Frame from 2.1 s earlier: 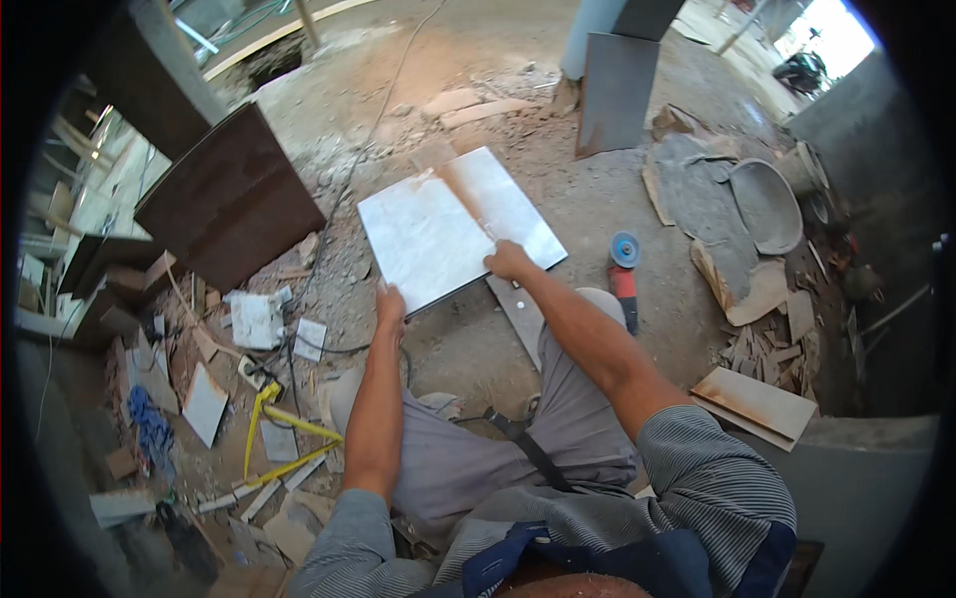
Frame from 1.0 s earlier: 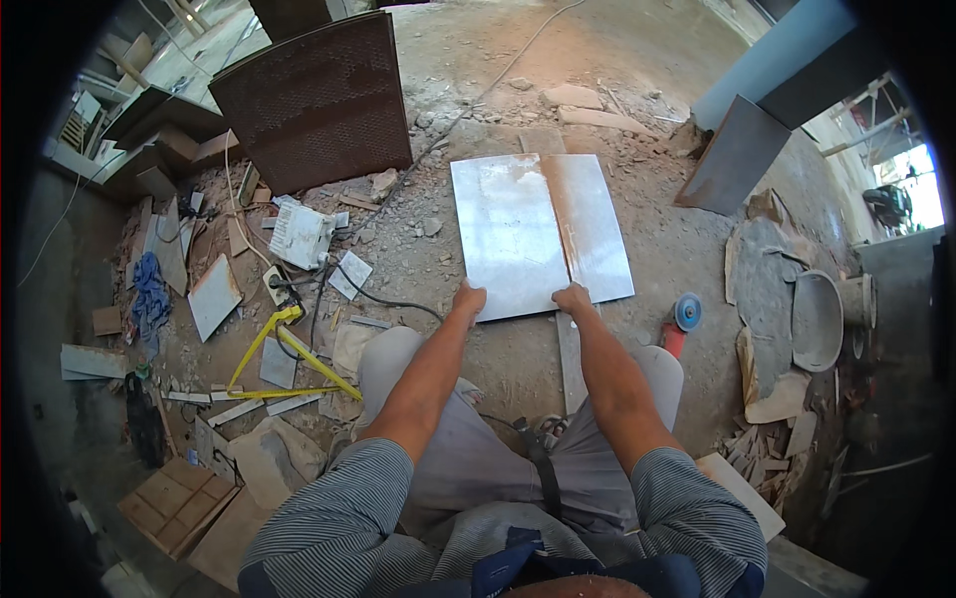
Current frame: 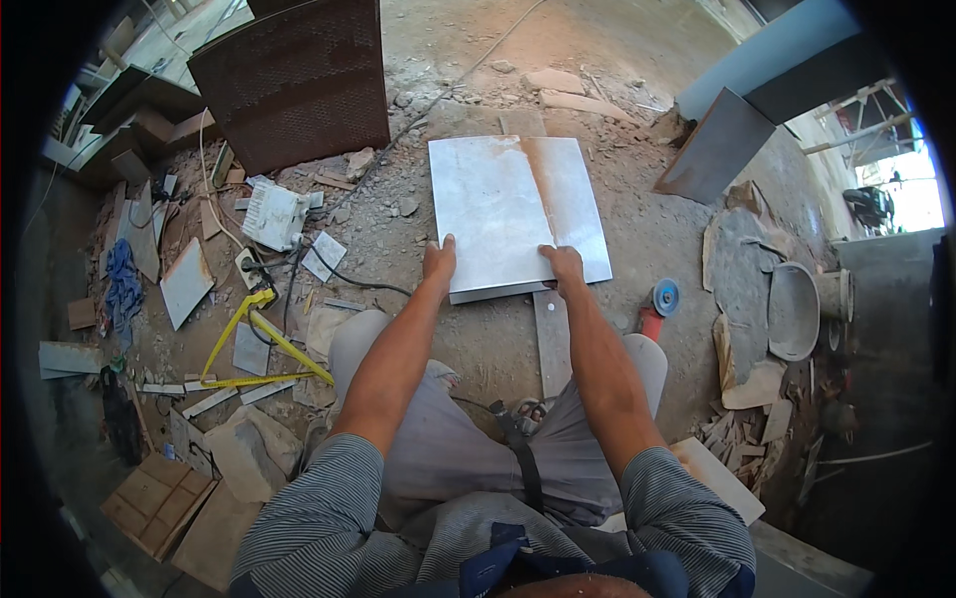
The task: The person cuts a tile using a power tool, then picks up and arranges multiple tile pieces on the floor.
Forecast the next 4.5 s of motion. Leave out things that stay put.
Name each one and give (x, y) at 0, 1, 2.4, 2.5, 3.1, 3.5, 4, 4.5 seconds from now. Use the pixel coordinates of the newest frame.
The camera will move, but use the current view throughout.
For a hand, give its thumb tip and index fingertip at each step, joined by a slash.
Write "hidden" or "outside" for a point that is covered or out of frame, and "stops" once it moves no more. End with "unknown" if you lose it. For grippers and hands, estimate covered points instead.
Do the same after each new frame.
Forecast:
white cut tile with rust-stained corner: (490, 212) (605, 224) (611, 196) (610, 193) (598, 191) (602, 183) stops
white cut tile with rust-stained edge: (496, 295) (496, 295) (500, 205) (500, 205) (426, 233) (221, 386) (247, 543) (334, 582)
left hand: (451, 236)/(442, 246) (571, 213)/(575, 227) (473, 241)/(474, 239) (476, 235)/(478, 232) (384, 260)/(383, 252) (122, 384)/(131, 357) (193, 576)/(181, 548) outside
right hand: (541, 248)/(547, 256) (659, 253)/(652, 249) (665, 229)/(654, 224) (667, 230)/(656, 225) (660, 227)/(652, 222) (669, 226)/(657, 219) stops

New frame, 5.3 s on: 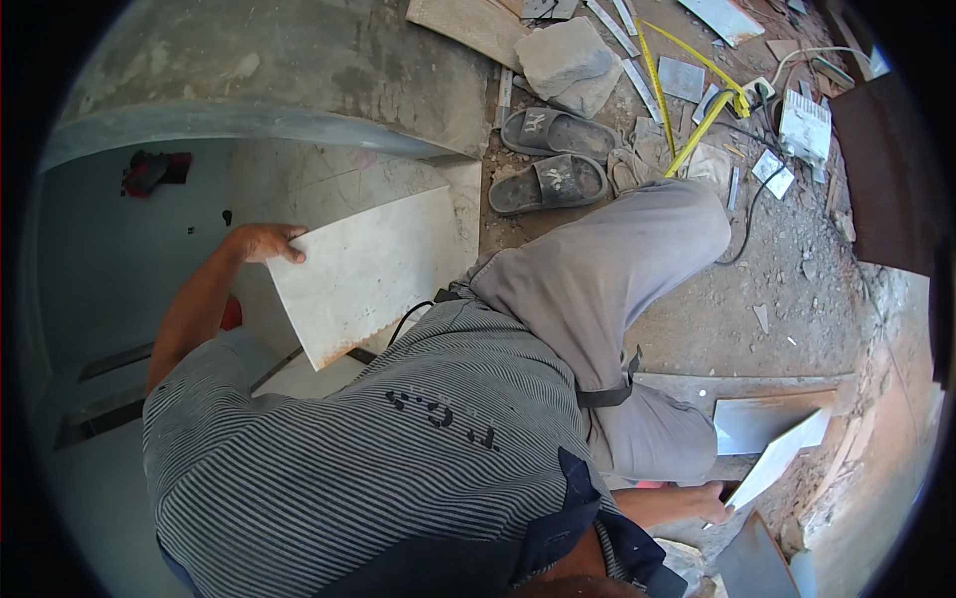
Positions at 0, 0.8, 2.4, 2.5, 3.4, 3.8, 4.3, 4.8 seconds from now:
white cut tile with rust-stained corner: (777, 460) (777, 457) (776, 467) (776, 482) (765, 477) (771, 474) (774, 477) (776, 489)
white cut tile with rust-stained edge: (366, 274) (364, 254) (431, 208) (450, 204) hidden hidden hidden hidden
full white tile with brown back: (884, 176) (884, 176) (884, 176) (884, 176) (884, 176) (905, 188) (899, 173) (894, 173)
left hand: (305, 265)/(312, 250) (342, 284)/(344, 287) (456, 240)/(455, 240) (471, 253)/(456, 246) (618, 147)/(612, 156) unknown
right hand: (736, 507)/(736, 507) (738, 505)/(740, 505) (726, 509)/(730, 500) (723, 507)/(728, 498) (722, 528)/(727, 524) (732, 528)/(734, 526) (740, 536)/(741, 532) (741, 545)/(745, 542)

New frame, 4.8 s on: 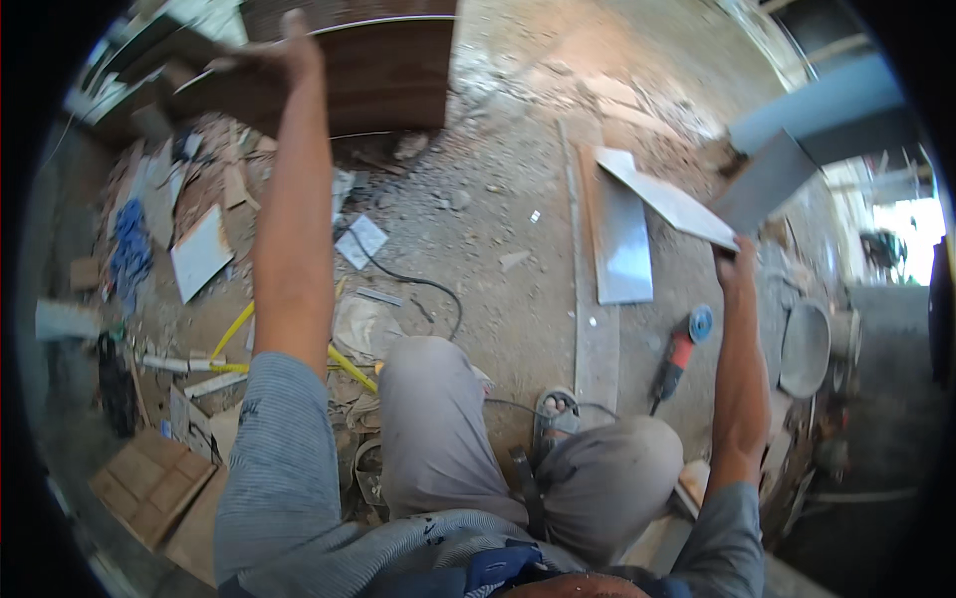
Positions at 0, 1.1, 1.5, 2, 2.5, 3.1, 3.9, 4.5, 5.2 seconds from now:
white cut tile with rust-stained corner: (672, 206) (667, 207) (666, 210) (668, 209) (657, 211) (571, 247) (539, 259) (528, 261) (525, 264)
narrow white tile offcut: (617, 232) (617, 232) (617, 232) (617, 232) (617, 232) (617, 232) (617, 232) (617, 232) (661, 230)
full white tile with brown back: (336, 78) (342, 219) (456, 248) (537, 240) (515, 262) (465, 268) (484, 279) (478, 272) (480, 271)
left hand: (301, 10)/(238, 43) (273, 264)/(271, 227) (425, 271)/(413, 235) (539, 274)/(534, 255) (525, 306)/(517, 286) (507, 312)/(514, 278) (496, 303)/(501, 294) (483, 312)/(487, 301) (468, 308)/(472, 299)
right hand: (730, 236)/(725, 229) (718, 227)/(710, 221) (712, 231)/(704, 223) (714, 229)/(705, 223) (709, 245)/(698, 234) (634, 272)/(621, 256) (578, 309)/(550, 319) (622, 293)/(617, 299) (684, 256)/(685, 251)

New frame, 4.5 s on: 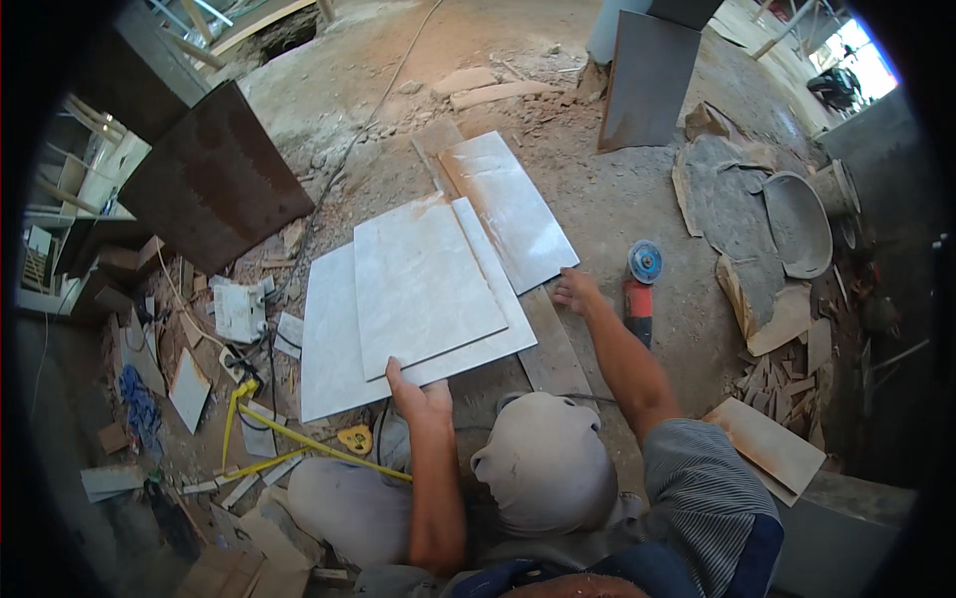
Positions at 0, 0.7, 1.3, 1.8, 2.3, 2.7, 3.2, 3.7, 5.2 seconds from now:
white cut tile with rust-stained corner: (424, 284) (432, 286) (407, 286) (395, 280) (403, 296) (421, 287) (436, 271) (493, 216) (495, 208)
narrow white tile offcut: (509, 208) (559, 183) (821, 370) (771, 437) (753, 426) stops
full white tile with brown back: (396, 311) (407, 308) (380, 306) (367, 301) (385, 313) (398, 316) (405, 298) (468, 244) (483, 234)
left hand: (396, 351)/(405, 336) (388, 350)/(398, 338) (375, 349)/(387, 342) (360, 347)/(372, 341) (383, 358)/(388, 347) (394, 355)/(400, 345) (424, 354)/(422, 345) (490, 291)/(493, 286) (495, 266)/(464, 252)
right hand: (567, 264)/(570, 271) (607, 196)/(609, 190) (889, 368)/(887, 365) (825, 449)/(824, 453) (812, 459)/(819, 452) (507, 286)/(514, 293) (500, 273)/(508, 286) (550, 216)/(559, 226) (528, 233)/(553, 208)

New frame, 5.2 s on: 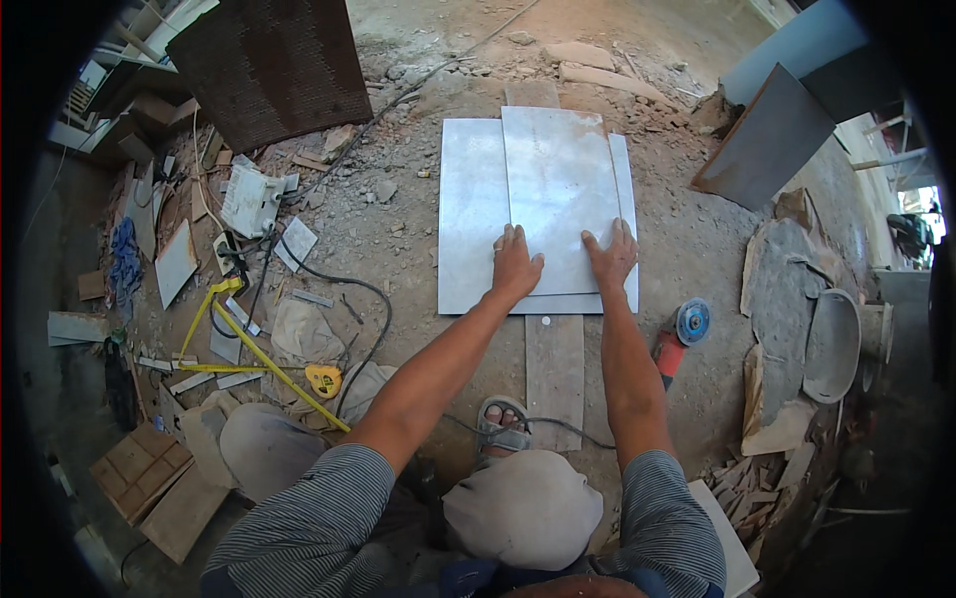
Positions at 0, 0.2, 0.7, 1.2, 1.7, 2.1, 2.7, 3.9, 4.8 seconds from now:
white cut tile with rust-stained corner: (562, 194) (559, 202) (513, 216) (503, 215) (503, 212) (505, 212) (506, 215) stops
left hand: (538, 255)/(511, 226) (537, 251)/(504, 229) (476, 263)/(451, 247) (449, 254)/(437, 242) (448, 268)/(448, 261) (452, 266)/(453, 261) (451, 272)/(453, 267) (457, 119)/(455, 117) (452, 190)/(455, 179)
right hand: (585, 235)/(620, 220) (577, 246)/(613, 229) (527, 273)/(563, 251) (532, 280)/(556, 247) (552, 311)/(561, 281) (553, 310)/(559, 281) (554, 312)/(559, 285) (565, 326)/(565, 296) (567, 308)/(577, 282)

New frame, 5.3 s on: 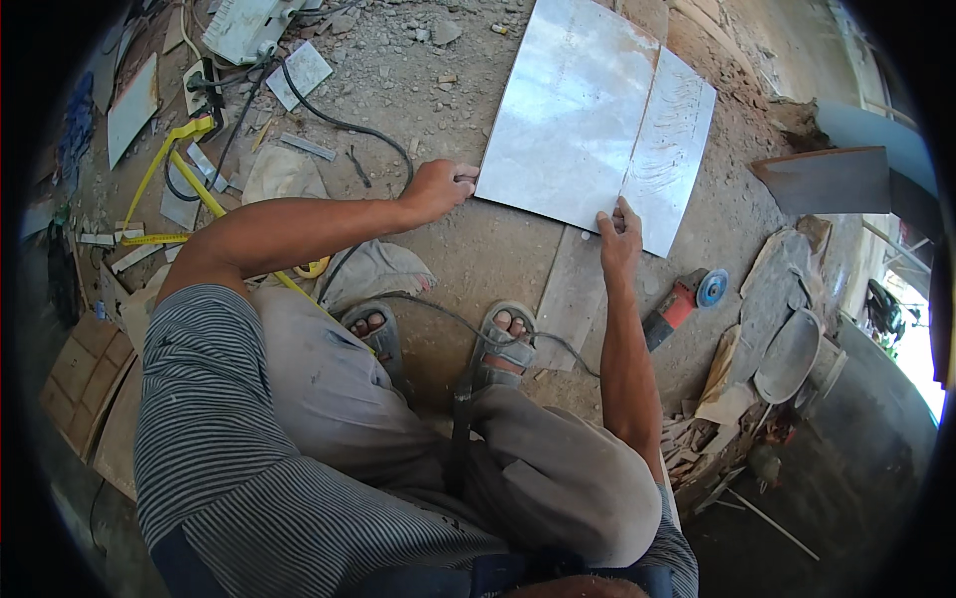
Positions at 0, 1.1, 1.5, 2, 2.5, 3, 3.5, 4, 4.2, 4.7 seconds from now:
left hand: (469, 186)/(474, 176) (478, 197)/(464, 194) (473, 196)/(463, 188) (488, 142)/(491, 124) (481, 154)/(482, 140) (481, 161)/(485, 146) (517, 62)/(511, 44) (506, 95)/(499, 74) (486, 117)/(480, 99) (469, 125)/(462, 111)
right hand: (601, 214)/(619, 200) (596, 232)/(607, 213) (595, 231)/(607, 211) (604, 217)/(615, 207) (609, 217)/(613, 208) (608, 217)/(612, 209) (605, 215)/(611, 207) (608, 213)/(613, 206) (612, 219)/(614, 209) (652, 236)/(669, 234)

